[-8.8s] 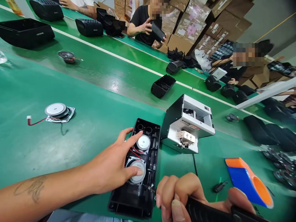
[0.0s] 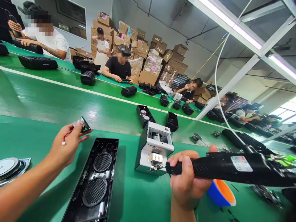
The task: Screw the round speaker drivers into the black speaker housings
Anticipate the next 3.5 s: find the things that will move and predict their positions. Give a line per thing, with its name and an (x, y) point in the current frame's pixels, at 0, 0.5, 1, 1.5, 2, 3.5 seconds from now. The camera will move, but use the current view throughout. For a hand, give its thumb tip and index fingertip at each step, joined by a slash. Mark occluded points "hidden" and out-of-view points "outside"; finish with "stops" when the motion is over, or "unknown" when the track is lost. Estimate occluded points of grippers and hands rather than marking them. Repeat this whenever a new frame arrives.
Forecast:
black electric screwdriver: (227, 168) (203, 153) (195, 163) (168, 156) (152, 141) hidden
small round speaker driver: (82, 127) (97, 127) (105, 144) (108, 175) (110, 178) (109, 177)
left hand: (81, 126)/(90, 129) (96, 122)/(97, 129) (106, 159)/(105, 139) (108, 184)/(115, 172) (99, 190)/(113, 172) (99, 183)/(114, 171)
right hand: (185, 154)/(212, 144) (168, 150)/(182, 140) (166, 157)/(183, 144) (148, 146)/(172, 131) (129, 141)/(144, 128) unknown

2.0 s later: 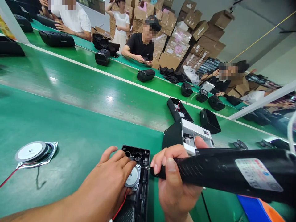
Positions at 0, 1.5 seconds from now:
left hand: (122, 188)/(135, 170) (120, 180)/(136, 169)

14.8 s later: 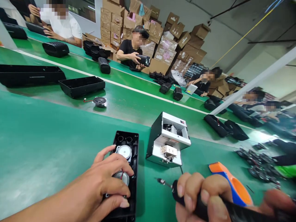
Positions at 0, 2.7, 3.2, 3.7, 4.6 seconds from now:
black electric screwdriver: (236, 211) (182, 199) (207, 211) (269, 181) hidden
long black speaker housing: (121, 176) (121, 177) (117, 179) (114, 176) (118, 179)
small round speaker driver: (123, 153) (125, 153) (123, 154) (108, 161) (110, 167)
large round speaker driver: (119, 183) (120, 184) (117, 184) (122, 183) (132, 180)
left hand: (123, 188)/(128, 202) (126, 161)/(132, 160) (98, 161)/(121, 160) (106, 180)/(124, 171) (113, 202)/(130, 177)
right hand: (214, 179)/(221, 193) (143, 192)/(163, 180) (158, 190)/(188, 168) (197, 151)/(235, 148) unknown

